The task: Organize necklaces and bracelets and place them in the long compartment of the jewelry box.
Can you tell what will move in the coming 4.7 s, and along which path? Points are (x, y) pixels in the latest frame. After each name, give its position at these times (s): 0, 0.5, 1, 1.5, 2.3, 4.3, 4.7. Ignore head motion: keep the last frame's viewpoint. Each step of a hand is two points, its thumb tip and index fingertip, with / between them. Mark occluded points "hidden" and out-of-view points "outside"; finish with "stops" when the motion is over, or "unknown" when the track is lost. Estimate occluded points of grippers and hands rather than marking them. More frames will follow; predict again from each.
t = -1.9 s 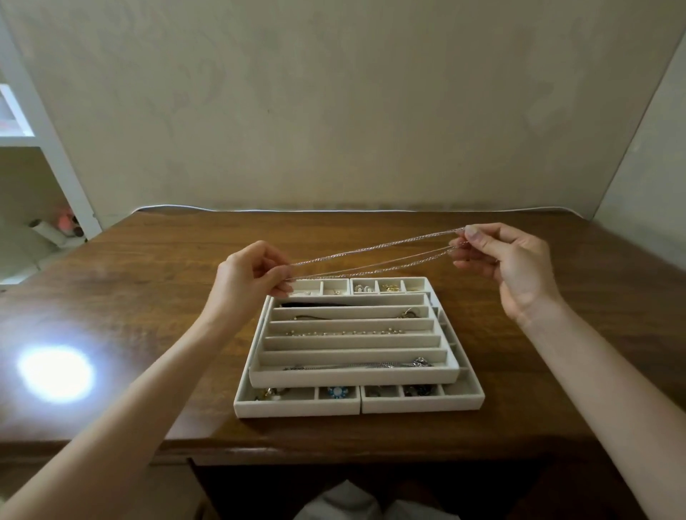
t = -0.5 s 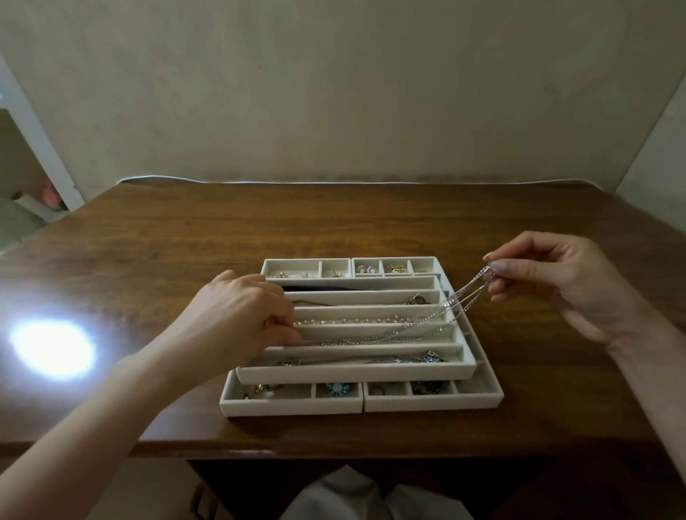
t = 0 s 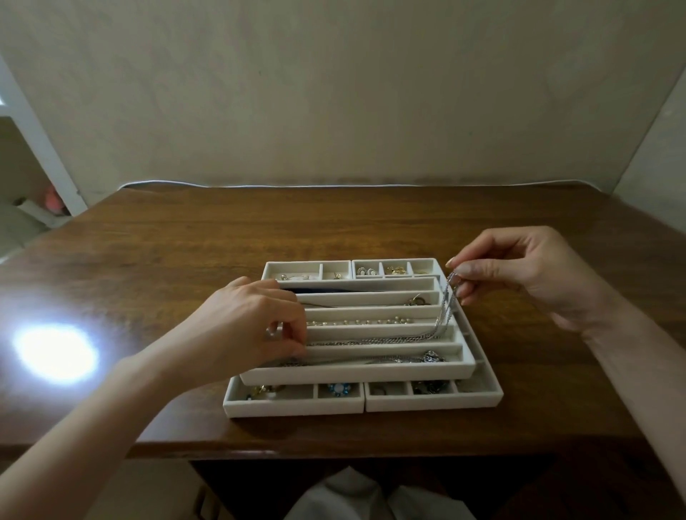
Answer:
left hand: (307, 357)/(303, 349) (306, 353)/(303, 347) (311, 352)/(304, 343) (298, 344)/(295, 333) (293, 347)/(294, 338) unknown
right hand: (460, 274)/(453, 272) (399, 315)/(395, 310) (434, 328)/(429, 326) (425, 339)/(417, 341) (429, 353)/(428, 345) unknown

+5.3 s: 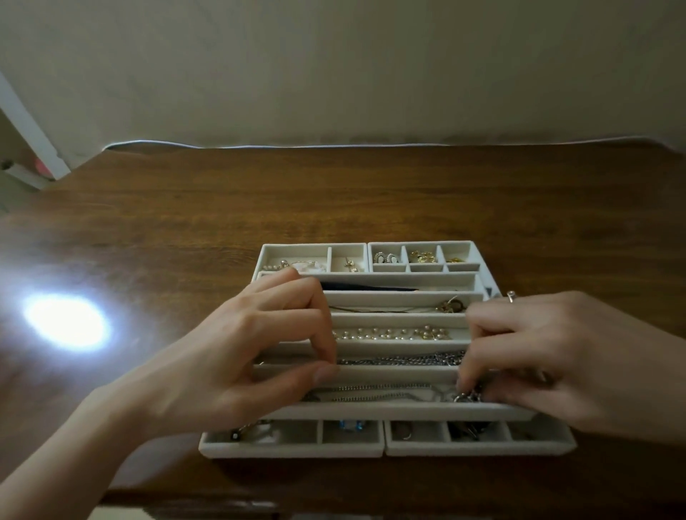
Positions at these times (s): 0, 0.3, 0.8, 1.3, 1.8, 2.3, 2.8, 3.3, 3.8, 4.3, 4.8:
silver necklace with pink star pendant: (391, 392) (423, 392) (401, 343) (399, 329) (416, 331) (368, 336) (362, 330) (413, 260) (403, 270) (409, 268) (411, 287)
left hand: (342, 365)/(339, 373) (386, 350)/(393, 350) (416, 341)/(401, 319) (394, 308)/(394, 300) (412, 309)/(421, 285) (389, 295)/(424, 257) (341, 286)/(375, 240) (357, 315)/(364, 271) (348, 258)/(343, 266) (321, 283)/(303, 282) (320, 314)/(305, 301)
right hand: (478, 410)/(461, 403) (469, 376)/(457, 365) (431, 285)/(421, 290) (432, 272)/(421, 284) (438, 287)/(406, 264) (435, 313)/(399, 219) (459, 275)/(444, 307) (569, 202)/(511, 194) (541, 230)/(482, 187) (527, 245)/(517, 228) (523, 232)/(515, 197)

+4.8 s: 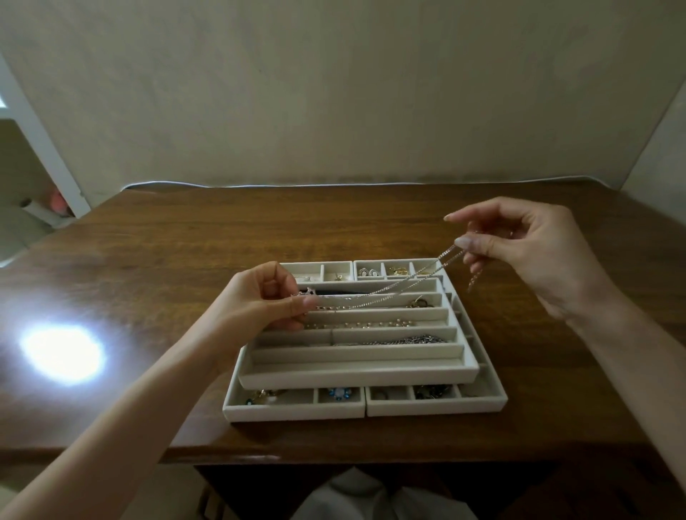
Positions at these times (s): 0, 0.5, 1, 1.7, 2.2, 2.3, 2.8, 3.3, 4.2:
silver necklace with pink star pendant: (384, 287) (389, 270) (357, 235) (372, 205) (379, 205) (373, 201) (361, 203) (374, 212) (361, 288)
left hand: (315, 304)/(304, 298) (317, 304)/(323, 298) (327, 306)/(330, 300) (355, 247)/(356, 235) (377, 263)/(372, 234) (384, 267)/(378, 239) (354, 249)/(355, 247) (360, 278)/(363, 273) (280, 315)/(282, 309)
right hand: (457, 244)/(449, 219) (442, 177)/(438, 163) (382, 114)/(386, 103) (375, 76)/(377, 63) (375, 75)/(364, 51) (381, 68)/(363, 48) (373, 99)/(360, 75) (400, 96)/(396, 88) (457, 253)/(448, 248)

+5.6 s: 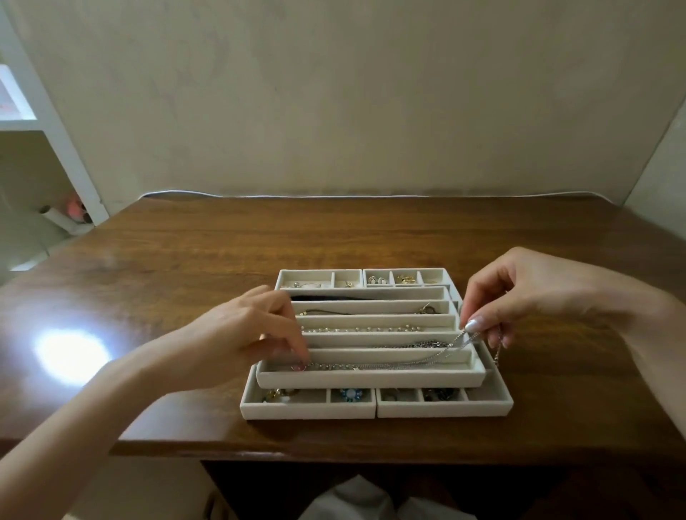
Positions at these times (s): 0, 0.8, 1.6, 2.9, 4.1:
silver necklace with pink star pendant: (381, 363) (373, 377) (355, 374) (352, 272) (352, 272)
white tray with long compartments: (370, 336) (370, 336) (370, 336) (370, 336) (367, 245)
left hand: (298, 355)/(313, 363) (281, 345)/(298, 366) (314, 337)/(331, 346) (290, 339)/(307, 344) (288, 233)/(293, 231)
right hand: (468, 329)/(461, 329) (450, 328)/(439, 326) (417, 343)/(401, 328) (461, 357)/(446, 342) (431, 228)/(428, 224)

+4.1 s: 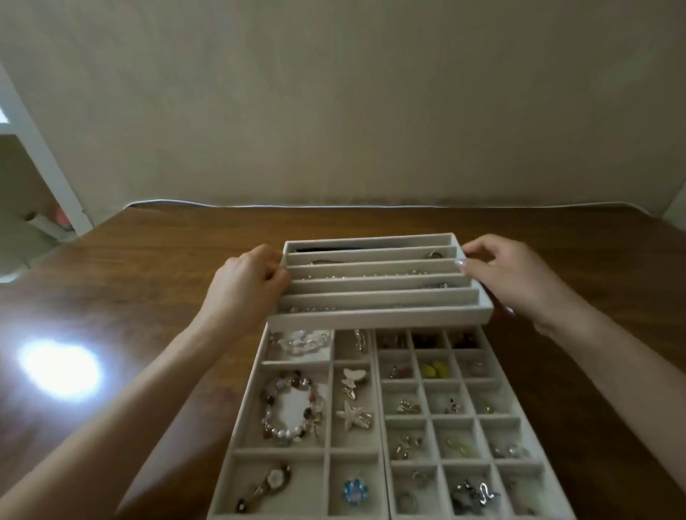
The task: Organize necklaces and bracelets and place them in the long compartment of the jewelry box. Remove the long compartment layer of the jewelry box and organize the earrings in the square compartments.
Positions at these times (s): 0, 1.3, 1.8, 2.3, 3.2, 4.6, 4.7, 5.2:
left hand: (281, 263)/(287, 259) (298, 267)/(296, 260) (374, 288)/(374, 284) (390, 308)/(381, 299) (392, 310)/(386, 302) (402, 318)/(420, 315) (400, 318)/(418, 314) (402, 310)/(416, 308)
right hand: (454, 259)/(449, 253) (433, 271)/(432, 259) (426, 281)/(419, 276) (383, 312)/(382, 308) (406, 297)/(405, 293) (417, 303)/(418, 307) (417, 311)/(416, 311) (429, 304)/(431, 303)

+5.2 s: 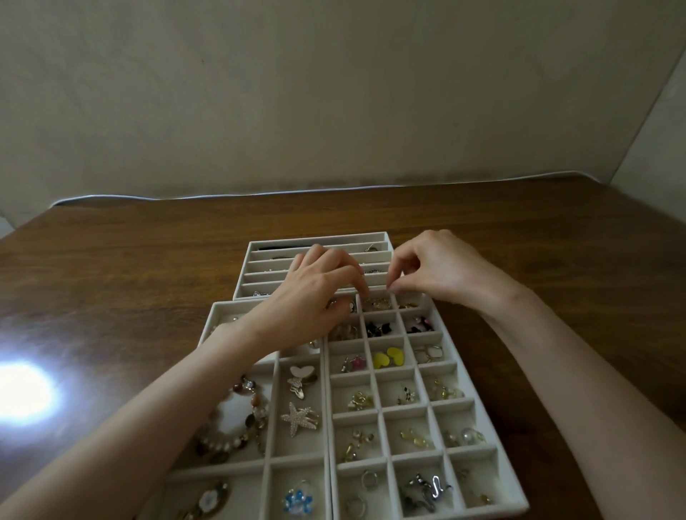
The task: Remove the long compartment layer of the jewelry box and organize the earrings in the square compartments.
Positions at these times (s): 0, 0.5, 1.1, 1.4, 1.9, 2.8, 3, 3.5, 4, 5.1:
gold hoop earring: (408, 305) (408, 305) (413, 290) (425, 281) (440, 286) (423, 277) (417, 296) stops
left hand: (352, 297)/(370, 293) (375, 289)/(395, 291) (390, 280)/(401, 284) (417, 297)/(417, 289) (424, 291)/(433, 292) (387, 273)/(399, 274) (381, 281)/(388, 280) (363, 282)/(404, 290) (369, 299)/(420, 285) (382, 289)/(403, 290)
right hand: (383, 289)/(384, 287) (410, 292)/(408, 284) (409, 283)/(412, 279) (420, 279)/(421, 279) (431, 285)/(435, 280) (415, 277)/(409, 275) (410, 291)/(403, 288) (412, 280)/(404, 280) (417, 284)/(406, 286) (409, 324)/(399, 321)

